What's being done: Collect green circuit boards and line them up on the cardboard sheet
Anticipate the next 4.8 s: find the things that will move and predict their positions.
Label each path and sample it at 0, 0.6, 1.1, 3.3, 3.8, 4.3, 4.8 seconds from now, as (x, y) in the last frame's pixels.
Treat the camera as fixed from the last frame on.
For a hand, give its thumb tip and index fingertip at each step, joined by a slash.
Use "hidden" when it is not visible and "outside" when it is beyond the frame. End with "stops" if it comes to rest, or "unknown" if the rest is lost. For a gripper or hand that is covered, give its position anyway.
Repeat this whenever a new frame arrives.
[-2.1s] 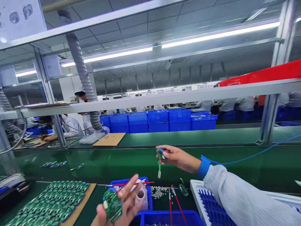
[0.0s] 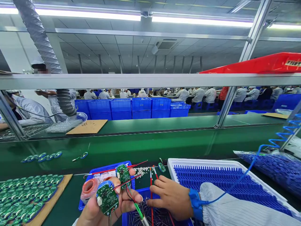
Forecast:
green circuit board with wires: (107, 198) (110, 192) (115, 194) (128, 185) (121, 180) (123, 182) (125, 184)
green circuit board with wires: (124, 176) (124, 174) (128, 177) (130, 172) (126, 170) (129, 173) (132, 175)
red brush with wide orange bristles: (162, 193) (179, 176) hidden hidden (197, 178) (209, 151) (187, 158)
thin red brush: (151, 196) hidden hidden hidden (233, 168) (211, 171) (197, 148)
left hand: (94, 200)/(117, 191) (98, 189)/(118, 186) (104, 186)/(125, 190) (121, 183)/(134, 174) (111, 176)/(125, 168) (111, 177)/(131, 173) (113, 176)/(134, 168)
right hand: (165, 212)/(146, 202) (180, 174)/(172, 173) unknown

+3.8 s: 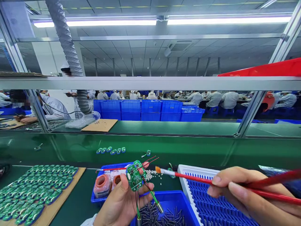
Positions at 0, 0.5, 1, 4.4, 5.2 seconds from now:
green circuit board with wires: (134, 178) (136, 180) (137, 182) (156, 168) (158, 172)
green circuit board with wires: (139, 169) (142, 172) (145, 174) (159, 162) (165, 179)
red brush with wide orange bristles: (226, 185) (237, 159) (212, 165) (199, 206) (197, 210)
thin red brush: (268, 181) (244, 181) (225, 155) (167, 196) (170, 194)
left hand: (125, 172)/(138, 167) (125, 173)/(144, 173) (126, 173)/(147, 168) (156, 154)/(162, 170) (167, 158)/(166, 162)
right hand: (249, 186)/(229, 177) outside/(257, 191) (230, 158)/(210, 165) (168, 224)/(162, 218) outside/(181, 199)

